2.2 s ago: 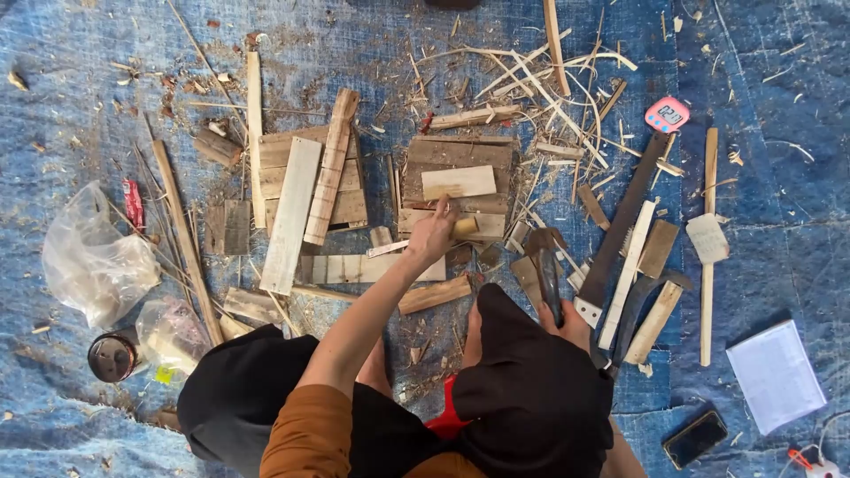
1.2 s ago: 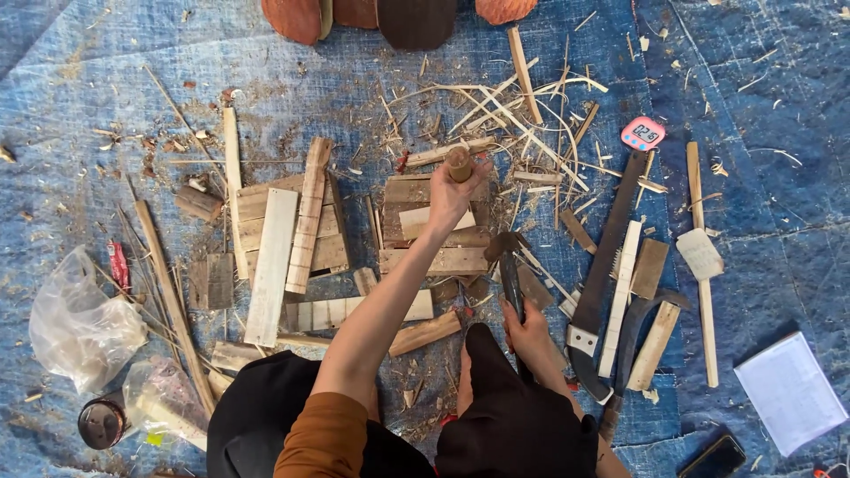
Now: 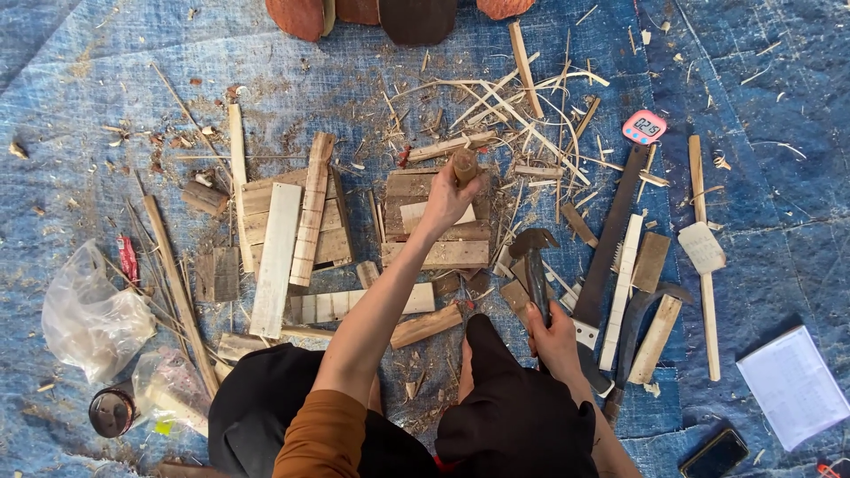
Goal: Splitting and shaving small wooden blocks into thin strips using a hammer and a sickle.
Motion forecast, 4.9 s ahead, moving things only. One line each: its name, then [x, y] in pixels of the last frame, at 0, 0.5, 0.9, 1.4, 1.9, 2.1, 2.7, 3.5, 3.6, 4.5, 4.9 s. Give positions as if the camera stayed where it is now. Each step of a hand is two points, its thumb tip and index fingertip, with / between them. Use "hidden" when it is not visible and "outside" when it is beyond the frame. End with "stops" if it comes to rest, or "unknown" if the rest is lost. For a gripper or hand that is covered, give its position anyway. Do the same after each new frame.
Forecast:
claw hammer: [537, 281] [557, 261] [558, 241] [555, 247] [529, 229] [531, 206] [526, 206] [610, 187] [674, 173] [587, 169] [528, 202]
wooden-handled chisel: [464, 170] [471, 175] [466, 169] [464, 167] [465, 170] [475, 167] [478, 169] stops
left hand: [485, 179]/[478, 169] [488, 186]/[485, 186] [486, 180]/[483, 174] [486, 179]/[481, 175] [493, 180]/[486, 173] [493, 181]/[487, 176] [495, 182]/[488, 178] [494, 188]/[483, 179] [493, 187]/[483, 188] [495, 185]/[479, 184] [494, 185]/[481, 174]
right hand: [532, 306]/[529, 321] [545, 292]/[542, 302] [547, 283]/[541, 280] [547, 288]/[541, 283] [529, 261]/[527, 238] [528, 247]/[532, 206] [521, 253]/[538, 204] [584, 253]/[589, 211] [612, 266]/[650, 203] [559, 237]/[560, 229] [519, 228]/[533, 223]

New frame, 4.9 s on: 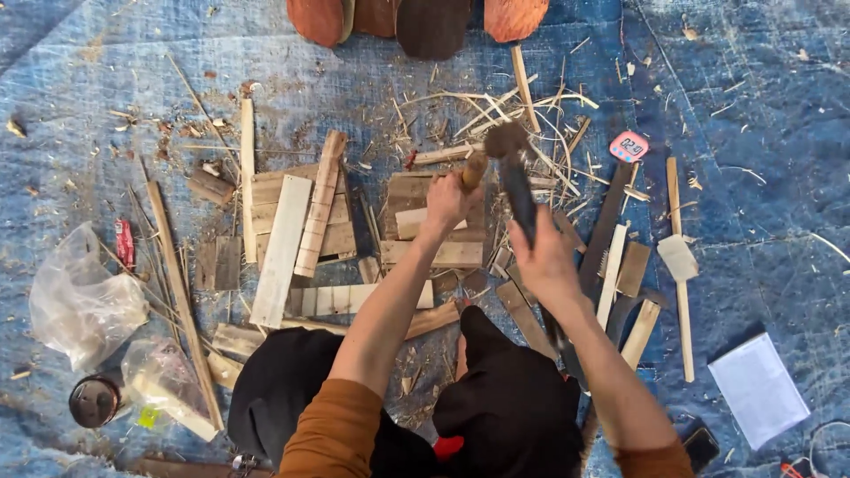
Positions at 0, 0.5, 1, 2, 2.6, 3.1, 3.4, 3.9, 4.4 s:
claw hammer: [521, 199] [522, 212] [547, 203] [564, 323] [521, 296] stops
wooden-handled chisel: [470, 175] [475, 183] [476, 186] [401, 235] [415, 175] [429, 199] [434, 201] stops
small pale wooden block: [429, 222] [429, 222] [429, 222] [406, 225] [416, 223] stops
left hand: [481, 191]/[468, 181] [490, 198]/[473, 193] [484, 206]/[473, 193] [410, 243]/[409, 212] [431, 178]/[431, 168] [446, 214]/[450, 195] [449, 215]/[455, 200] stops
right hand: [513, 222]/[524, 220] [511, 244]/[529, 248] [523, 242]/[540, 242] [552, 346]/[555, 342] [516, 322]/[522, 330] stops

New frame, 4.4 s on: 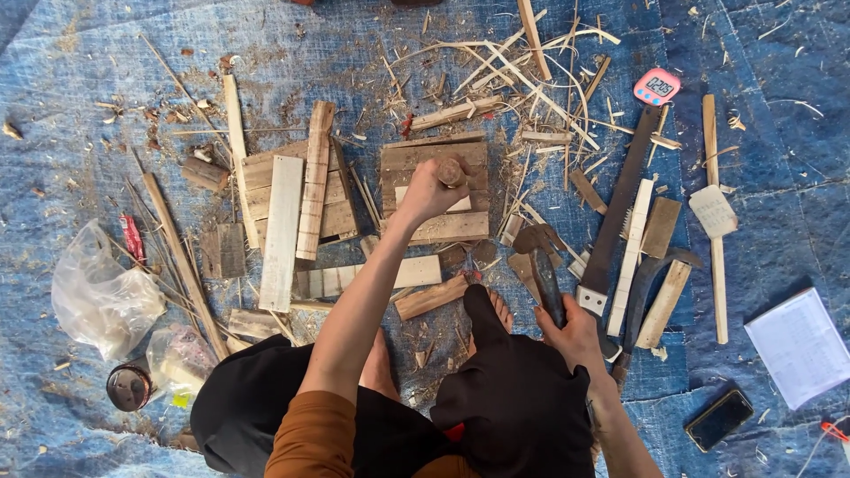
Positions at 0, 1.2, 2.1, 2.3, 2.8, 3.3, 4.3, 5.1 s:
claw hammer: [547, 280] [500, 195] [518, 180] [589, 186] [570, 189] [648, 189] [648, 182] [516, 208]
wooden-handled chisel: [449, 175] [473, 159] [476, 166] [480, 160] [465, 164] [466, 159] [478, 170] [481, 171]
left hand: [466, 192]/[472, 175] [483, 172]/[471, 178] [491, 176]/[480, 175] [490, 176]/[476, 176] [478, 177]/[478, 169] [475, 181]/[471, 166] [484, 194]/[477, 182] [488, 192]/[476, 176]
right hand: [539, 310]/[546, 313] [491, 210]/[501, 202] [504, 200]/[514, 216] [553, 222]/[548, 212] [552, 206]/[550, 225] [576, 239]/[591, 214] [587, 220]/[574, 264] [506, 228]/[518, 242]

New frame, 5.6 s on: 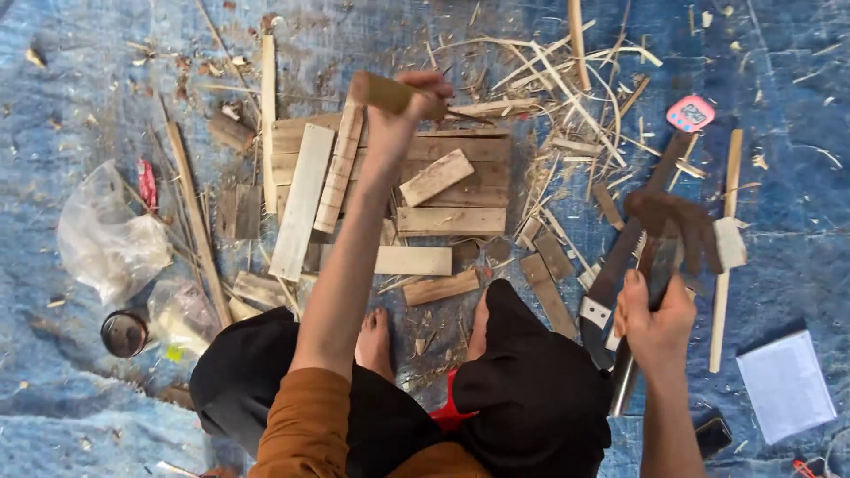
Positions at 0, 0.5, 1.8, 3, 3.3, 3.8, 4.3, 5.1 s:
claw hammer: [657, 266] [580, 305] [570, 311] [554, 282] [526, 255] [565, 244] [531, 263] [548, 248]
wooden-handled chisel: [412, 101] [397, 203] [411, 186] [405, 159] [407, 163] [396, 190] [412, 187] [387, 195]
small pale wooden block: [437, 177] [430, 179] [453, 166] [430, 188] [432, 211] [444, 215] [433, 226] [436, 181]
left hand: [435, 101]/[439, 77] [414, 214]/[407, 184] [437, 198]/[427, 192] [418, 159]/[413, 151] [416, 178]/[406, 161] [421, 196]/[408, 188] [429, 203]/[424, 187] [405, 192]/[394, 191]
right hand: [631, 278]/[632, 285] [559, 312]/[565, 328] [549, 319]/[563, 327] [541, 296]/[542, 304] [516, 263]/[523, 281] [552, 253]/[561, 257] [521, 270]/[521, 282] [541, 254]/[549, 265]

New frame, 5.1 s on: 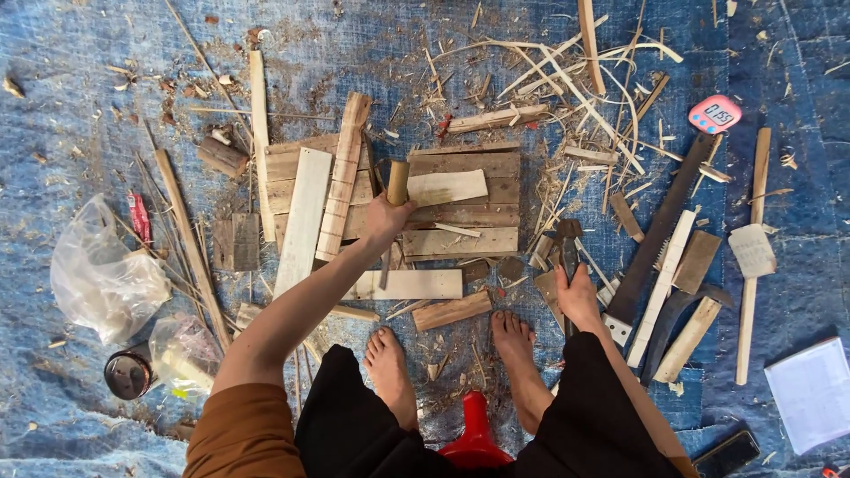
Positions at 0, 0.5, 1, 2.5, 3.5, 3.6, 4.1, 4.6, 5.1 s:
claw hammer: [568, 259] [563, 263] [558, 262] [558, 219] [617, 188] [537, 197] [574, 200] [571, 235] [577, 236]
wooden-handled chisel: [394, 206] [448, 156] [465, 159] [481, 159] [497, 155] [496, 155] [459, 134] [399, 126] [441, 118]
small pale wooden block: [446, 187] [439, 191] [439, 191] [439, 191] [439, 191] [439, 191] [439, 191] [407, 111] [473, 111]
left hand: [414, 203]/[401, 200] [480, 171]/[487, 158] [486, 176]/[492, 165] [498, 180]/[498, 176] [509, 177]/[503, 169] [508, 181]/[510, 169] [478, 149]/[478, 143] [409, 112]/[403, 86] [458, 146]/[448, 109]
right hand: [562, 266]/[569, 277] [554, 272]/[559, 282] [553, 269]/[559, 277] [531, 240]/[548, 237] [573, 216]/[583, 220] [516, 219]/[536, 223] [555, 215]/[556, 239] [556, 246]/[560, 266] [563, 249]/[565, 268]

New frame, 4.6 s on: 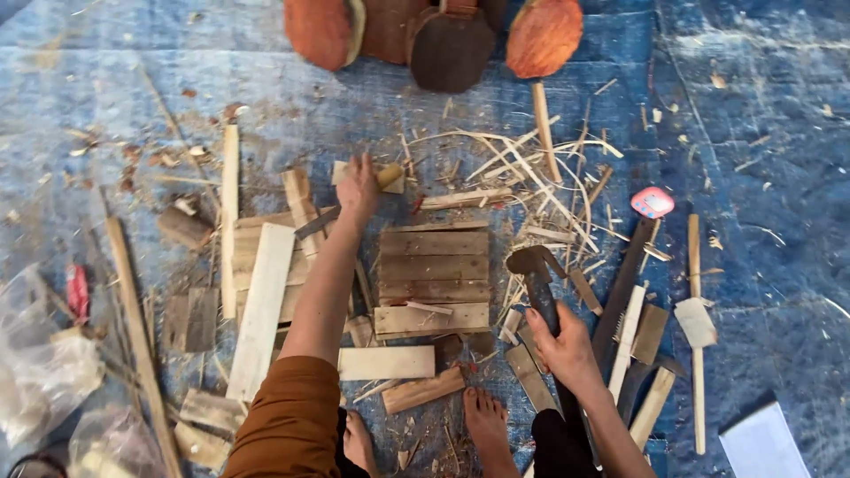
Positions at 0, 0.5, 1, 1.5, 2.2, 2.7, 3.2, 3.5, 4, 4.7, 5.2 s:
claw hammer: [542, 299] [547, 300] [530, 307] [529, 305] [537, 302] [537, 302] [537, 303] [538, 304] [538, 304] [537, 300] [569, 288]
wooden-handled chisel: [361, 191] [406, 187] [386, 229] [413, 258] [437, 203] [453, 231] [455, 240] [450, 243] [450, 243] [456, 232] [464, 227]
small pale wooden block: [368, 177] [435, 179] [434, 245] [435, 245] [421, 265] stops
left hand: [371, 178]/[364, 154] [424, 213]/[412, 178] [398, 251]/[384, 235] [415, 259]/[416, 238] [469, 219]/[464, 204] [480, 248]/[481, 240] [471, 257]/[477, 251] [471, 260]/[475, 253] [470, 258]/[472, 251] [472, 252]/[476, 254] [478, 243]/[477, 253]
right hand: [530, 311]/[534, 329] [536, 313]/[539, 331] [519, 322]/[522, 336] [520, 320]/[521, 335] [526, 320]/[527, 332] [526, 320]/[528, 331] [528, 321]/[529, 333] [528, 321]/[529, 334] [529, 321]/[530, 334] [526, 317]/[528, 328] [552, 317]/[547, 293]

